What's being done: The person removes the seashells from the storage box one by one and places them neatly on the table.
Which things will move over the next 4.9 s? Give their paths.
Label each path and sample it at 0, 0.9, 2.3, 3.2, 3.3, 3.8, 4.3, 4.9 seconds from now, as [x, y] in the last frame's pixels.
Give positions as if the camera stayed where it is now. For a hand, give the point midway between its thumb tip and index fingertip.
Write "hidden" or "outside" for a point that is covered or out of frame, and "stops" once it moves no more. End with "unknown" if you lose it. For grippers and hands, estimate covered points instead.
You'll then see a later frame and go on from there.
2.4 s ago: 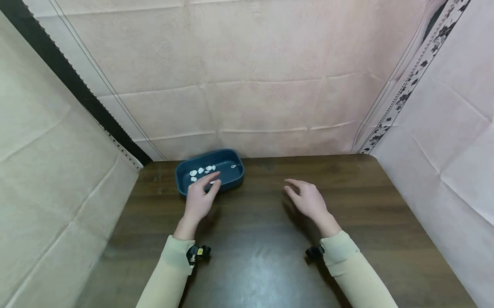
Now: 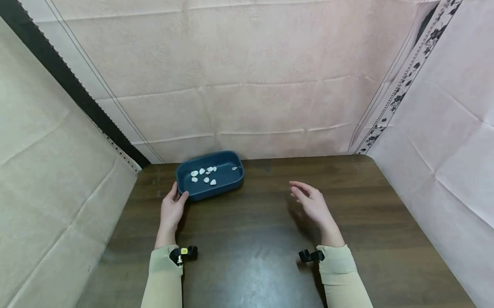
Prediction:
blue plastic storage box: [210, 175] [231, 180] stops
small white seashell: [213, 182] [232, 187] stops
small white seashell: [206, 180] [226, 183] stops
small white seashell: [201, 171] [224, 174] stops
left hand: [179, 186] [198, 186] stops
right hand: [289, 186] [288, 185] [269, 181] [242, 177] [241, 177] [236, 178] [230, 183] [229, 187]

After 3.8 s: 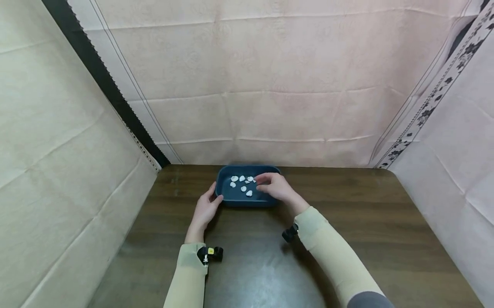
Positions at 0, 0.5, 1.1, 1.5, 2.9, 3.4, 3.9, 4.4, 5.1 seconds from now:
small white seashell: [249, 193] [249, 193] [249, 193] [249, 191] [252, 181] [260, 182] [270, 182] [286, 188] [289, 204]
right hand: [254, 183] [247, 188] [246, 192] [246, 191] [250, 181] [258, 181] [269, 183] [284, 188] [288, 205]

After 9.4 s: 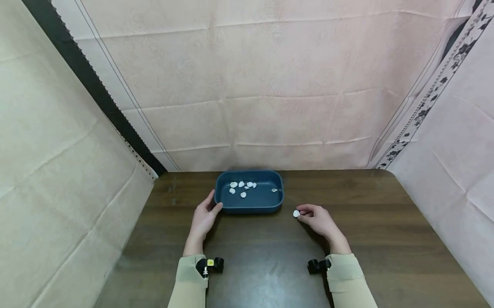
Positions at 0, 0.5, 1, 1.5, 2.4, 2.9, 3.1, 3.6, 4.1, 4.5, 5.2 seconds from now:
right hand: [296, 214] [295, 213] [295, 213] [295, 213] [250, 191] [238, 191] [239, 192] [239, 194] stops

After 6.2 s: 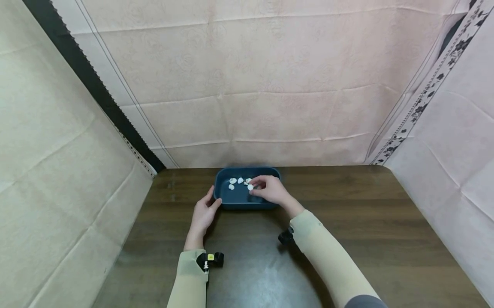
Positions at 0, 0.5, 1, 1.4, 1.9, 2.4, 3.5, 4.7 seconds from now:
small white seashell: [250, 187] [256, 187] [268, 189] [286, 196] [303, 204] [304, 207] stops
right hand: [248, 188] [254, 187] [266, 190] [284, 197] [301, 205] [302, 208] [301, 210] [297, 197]

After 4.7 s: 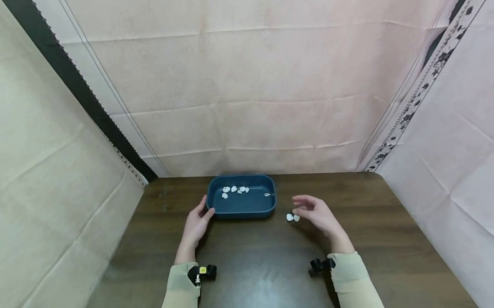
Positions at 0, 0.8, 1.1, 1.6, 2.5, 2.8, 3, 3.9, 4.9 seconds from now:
small white seashell: [234, 189] [234, 189] [234, 189] [234, 189] [232, 190] [232, 189] [232, 189] [231, 190] [254, 184]
right hand: [290, 205] [243, 188] [236, 187] [234, 187] [230, 189] [230, 190] [229, 190] [228, 190] [251, 184]

